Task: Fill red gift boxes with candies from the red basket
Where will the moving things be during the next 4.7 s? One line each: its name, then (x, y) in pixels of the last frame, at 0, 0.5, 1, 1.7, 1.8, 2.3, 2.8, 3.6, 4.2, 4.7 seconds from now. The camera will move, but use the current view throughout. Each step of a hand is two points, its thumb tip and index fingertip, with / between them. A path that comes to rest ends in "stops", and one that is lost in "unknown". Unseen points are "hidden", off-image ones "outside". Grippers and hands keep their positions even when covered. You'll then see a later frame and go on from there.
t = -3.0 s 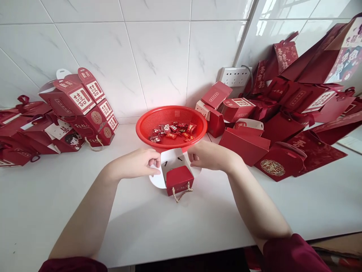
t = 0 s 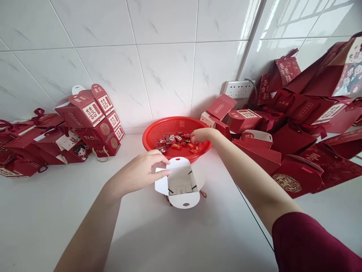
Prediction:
bright red candy with gold lettering: hidden hidden hidden (181, 146) (182, 150) (181, 163) (177, 169) (178, 158) (173, 164) (180, 174)
left hand: (171, 169)/(169, 168) (157, 161)/(162, 150) (163, 160)/(164, 150) (163, 159)/(165, 151) (164, 159)/(164, 151) (165, 151)/(166, 157) (171, 160)/(169, 180) (173, 164)/(174, 171) (177, 168)/(176, 177) (172, 165)/(169, 164)
right hand: (192, 143)/(194, 143) (186, 152)/(188, 150) (184, 159)/(179, 158) (180, 150)/(171, 146) (182, 157)/(169, 150) (180, 173)/(179, 173) (177, 187)/(170, 188) (177, 171)/(181, 172) (180, 171)/(181, 180) (184, 164)/(190, 171)

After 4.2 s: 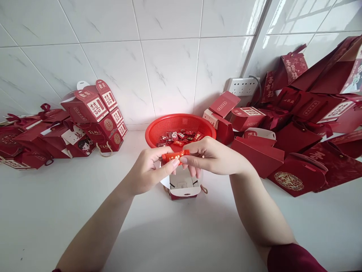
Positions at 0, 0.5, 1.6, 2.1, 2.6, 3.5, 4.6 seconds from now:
bright red candy with gold lettering: (175, 157) (181, 168) (178, 183) stops
dark red candy packet with white emblem: hidden hidden hidden (187, 140) (174, 148) (178, 147) (181, 158)
left hand: (178, 160)/(177, 169) (174, 158)/(171, 157) (166, 154)/(163, 156) (164, 143)/(164, 146) (171, 147)/(171, 158) (178, 159)/(177, 159) (176, 167)/(173, 174)
right hand: (181, 163)/(182, 172) (185, 157)/(192, 165) (175, 154)/(171, 150) (188, 143)/(190, 148) (185, 159)/(184, 149) (176, 165)/(183, 173) (188, 159)/(196, 165)

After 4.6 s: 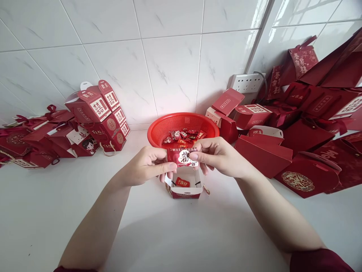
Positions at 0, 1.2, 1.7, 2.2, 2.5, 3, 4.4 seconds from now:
dark red candy packet with white emblem: (183, 156) (184, 175) stops
left hand: (177, 166)/(174, 173) (169, 152)/(170, 154) (172, 152)/(167, 157) (172, 152)/(167, 158) (172, 152)/(169, 157) (174, 151)/(170, 156) (173, 150)/(168, 157)
right hand: (190, 157)/(197, 164) (203, 139)/(204, 143) (189, 153)/(183, 149) (182, 155)/(174, 153) (186, 155)/(179, 153) (193, 133)/(193, 135) unknown

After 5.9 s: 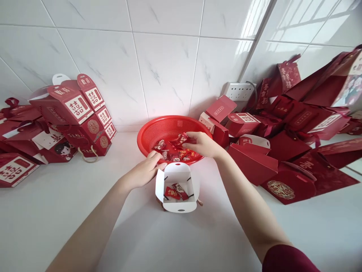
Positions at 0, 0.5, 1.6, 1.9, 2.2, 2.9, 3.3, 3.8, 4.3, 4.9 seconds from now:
red gift box with white interior and rope handles: (178, 189) (178, 189) (163, 194) (168, 197) stops
left hand: (166, 162)/(161, 167) (167, 164)/(152, 171) (162, 162)/(162, 153) (165, 171)/(161, 152) (167, 174)/(160, 152) (159, 160)/(159, 151) stops
right hand: (184, 143)/(184, 144) (199, 149)/(195, 148) (196, 151)/(204, 159) (192, 151)/(201, 162) (193, 151)/(198, 161) unknown

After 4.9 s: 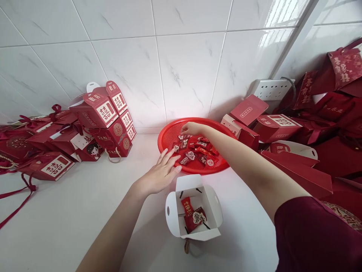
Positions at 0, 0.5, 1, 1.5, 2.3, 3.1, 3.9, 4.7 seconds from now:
bright red candy with gold lettering: hidden hidden hidden hidden hidden (194, 145) (204, 174) (205, 184)
right hand: (181, 138)/(182, 136) (183, 143)/(182, 140) (189, 144)/(189, 142) (212, 144)/(212, 140) unknown

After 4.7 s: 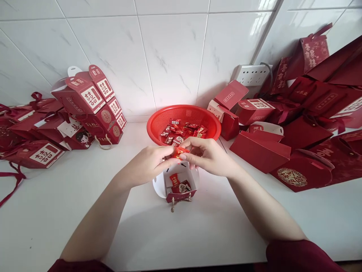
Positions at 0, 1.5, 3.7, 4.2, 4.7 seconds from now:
red candy packet with checkered edge: hidden hidden hidden (169, 126) (191, 141)
left hand: (178, 158)/(166, 166) (162, 144)/(168, 145) (163, 143)/(169, 143) (161, 144)/(168, 144) (163, 138)/(166, 138)
right hand: (182, 155)/(181, 154) (198, 148)/(194, 147) unknown

